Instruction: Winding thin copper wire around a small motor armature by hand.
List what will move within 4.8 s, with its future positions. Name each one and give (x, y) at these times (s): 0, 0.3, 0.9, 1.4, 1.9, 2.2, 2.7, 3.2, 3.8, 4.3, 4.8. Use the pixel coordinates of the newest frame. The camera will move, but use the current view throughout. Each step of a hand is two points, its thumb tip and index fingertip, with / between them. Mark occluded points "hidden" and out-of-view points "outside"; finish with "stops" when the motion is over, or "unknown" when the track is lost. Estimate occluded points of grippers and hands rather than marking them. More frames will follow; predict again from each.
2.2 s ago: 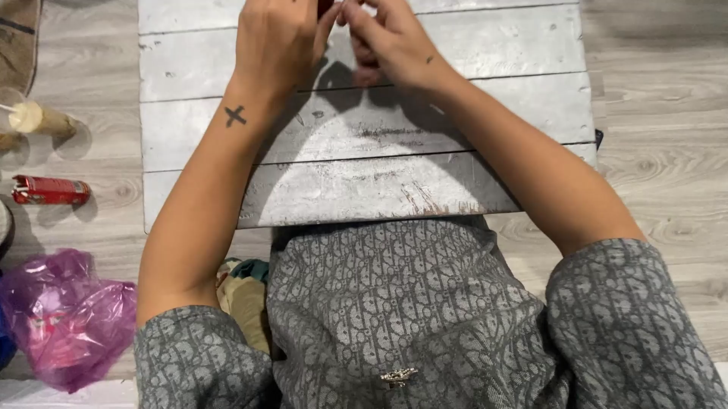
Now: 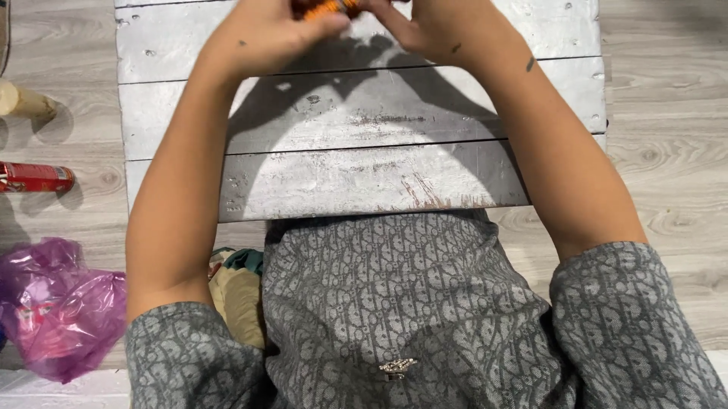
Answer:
small copper-wound motor armature: (326, 7) (333, 20) (348, 51) (328, 22) (325, 11) outside (351, 35) (334, 21) (336, 18) (343, 14) (345, 18)
left hand: (344, 27)/(337, 15) outside/(330, 2) (348, 67)/(339, 34) (344, 39)/(344, 15) (341, 27)/(336, 3) (336, 9)/outside (351, 58)/(356, 34) (350, 37)/(353, 10) (350, 36)/(348, 3) (353, 30)/(356, 6) (360, 34)/outside
right hand: (368, 0)/(373, 2) outside/(366, 19) (361, 20)/(366, 14) (356, 23)/(361, 21) (366, 38)/(367, 29) (362, 29)/(374, 32) (378, 24)/(373, 18) (373, 20)/(374, 17) (432, 240)/(458, 253) (395, 277)/(396, 274) (386, 99)/(352, 78)

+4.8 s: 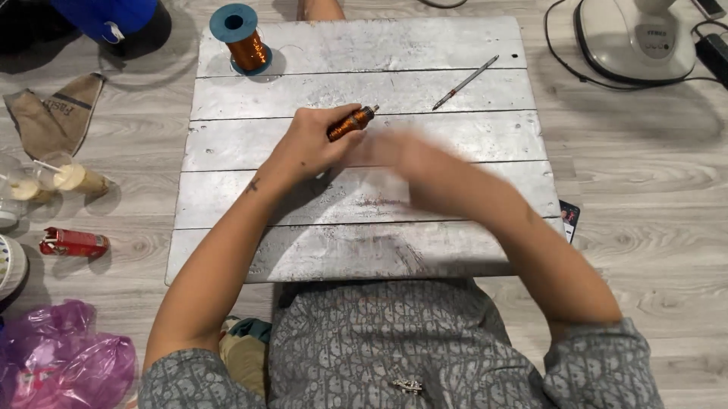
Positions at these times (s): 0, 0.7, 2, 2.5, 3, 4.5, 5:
small copper-wound motor armature: (351, 123) (351, 112) (373, 152) (362, 126) (367, 125) (348, 118) (309, 87)
thin gray pen: (465, 82) (465, 82) (465, 82) (465, 82) (465, 82) (414, 120) (422, 91)
left hand: (362, 134)/(359, 108) (362, 124)/(364, 102) (374, 158)/(372, 137) (368, 127)/(376, 129) (375, 130)/(383, 130) (349, 119)/(357, 108) (309, 83)/(314, 76)
right hand: (380, 176)/(356, 161) (377, 123)/(381, 134) (382, 121)/(382, 121) (396, 281)/(385, 264) outside/(534, 398) (423, 110)/(413, 99) (429, 91)/(430, 89)

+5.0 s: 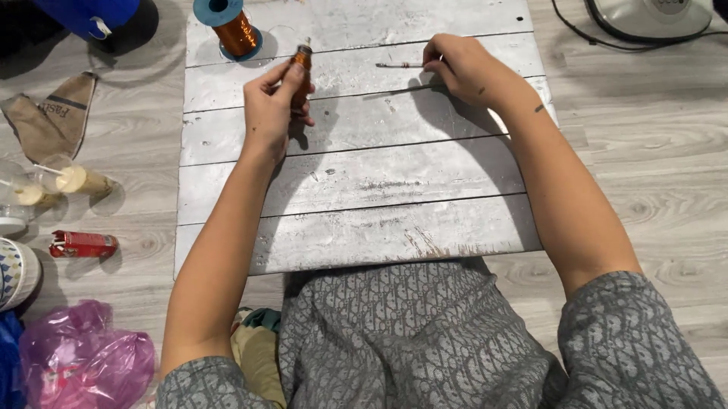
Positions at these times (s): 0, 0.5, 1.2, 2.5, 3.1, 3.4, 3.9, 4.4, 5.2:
small copper-wound motor armature: (300, 73) (264, 61) (242, 52) (229, 57) (331, 80) (320, 74) (333, 96) (356, 122) (356, 133)
thin gray pen: (421, 66) (424, 52) (424, 63) (468, 67) stops
left hand: (299, 68)/(305, 60) (276, 64)/(259, 44) (254, 60)/(227, 27) (247, 37)/(247, 27) (339, 91)/(331, 49) (333, 83)/(325, 49) (339, 112)/(346, 81) (361, 141)/(359, 105) (356, 151)/(349, 125)
right hand: (429, 65)/(431, 62) (431, 60)/(439, 54) (428, 72)/(435, 53) (387, 34)/(386, 22) (366, 76)/(367, 91) (354, 98)/(349, 102) (356, 105)/(364, 107) (362, 91)/(367, 93) (369, 112)/(372, 107)

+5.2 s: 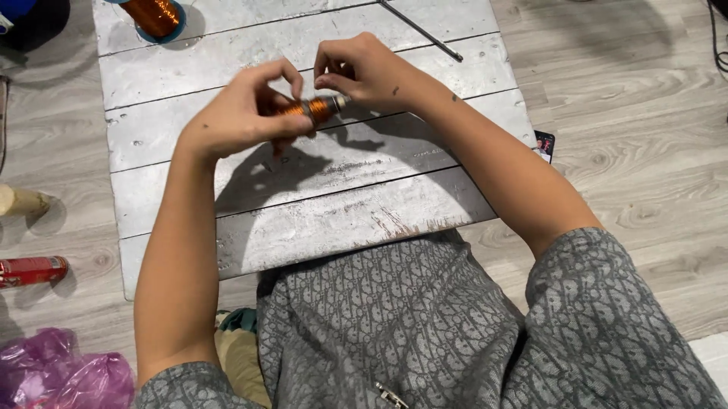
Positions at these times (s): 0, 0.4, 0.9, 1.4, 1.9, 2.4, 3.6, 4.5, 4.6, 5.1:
small copper-wound motor armature: (307, 110) (284, 78) (290, 74) (283, 78) (282, 59) (306, 99) (277, 55) (285, 60) (285, 58) (281, 52)
left hand: (309, 130)/(298, 101) (299, 88)/(295, 71) (283, 94)/(275, 63) (298, 83)/(294, 60) (281, 75)/(262, 56) (313, 112)/(312, 78) (291, 64)/(273, 45) (296, 73)/(284, 51) (297, 71)/(284, 49) (289, 65)/(276, 41)
right hand: (319, 86)/(322, 80) (313, 82)/(315, 80) (308, 84)/(314, 77) (307, 79)/(310, 74) (311, 73)/(318, 75) (320, 85)/(328, 77) (323, 48)/(321, 41) (333, 39)/(329, 28) (342, 51)/(339, 44) (345, 52)/(337, 17)

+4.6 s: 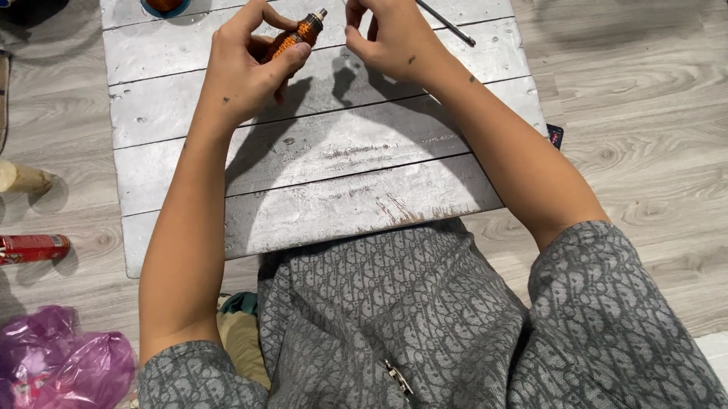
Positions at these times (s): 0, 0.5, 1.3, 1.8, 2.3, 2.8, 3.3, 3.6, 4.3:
small copper-wound motor armature: (295, 39) (291, 31) (264, 33) (296, 47) (322, 101) (265, 32) outside outside (321, 1)
left hand: (307, 53)/(294, 29) (299, 46)/(286, 20) (295, 27)/(291, 47) (294, 53)/(288, 38) (324, 105)/(323, 68) (267, 27)/(276, 4) outside outside (335, 10)/outside
right hand: (354, 33)/(351, 25) (357, 34)/outside (320, 33)/(322, 35) (325, 51)/(319, 54) (327, 53)/(328, 50) outside outside outside outside

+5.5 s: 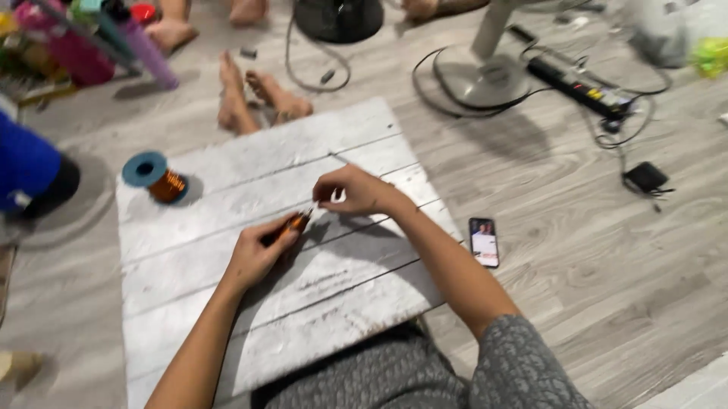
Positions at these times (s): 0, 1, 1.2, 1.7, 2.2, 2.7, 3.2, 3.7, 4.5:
small copper-wound motor armature: (291, 226) (290, 221) (292, 216) (297, 222) (295, 222) (294, 222) (290, 224) (287, 224) (270, 219)
left hand: (299, 236)/(298, 216) (299, 230)/(296, 209) (296, 226)/(294, 204) (304, 231)/(302, 208) (301, 231)/(300, 207) (299, 230)/(298, 208) (295, 232)/(294, 209) (292, 235)/(291, 211) (279, 226)/(275, 203)
right hand: (323, 206)/(316, 198) (324, 198)/(317, 194) (326, 195)/(319, 188) (320, 195)/(312, 186) (326, 196)/(314, 187) (318, 204)/(310, 203) (321, 212)/(312, 215) (313, 224)/(316, 211) (334, 187)/(333, 185)

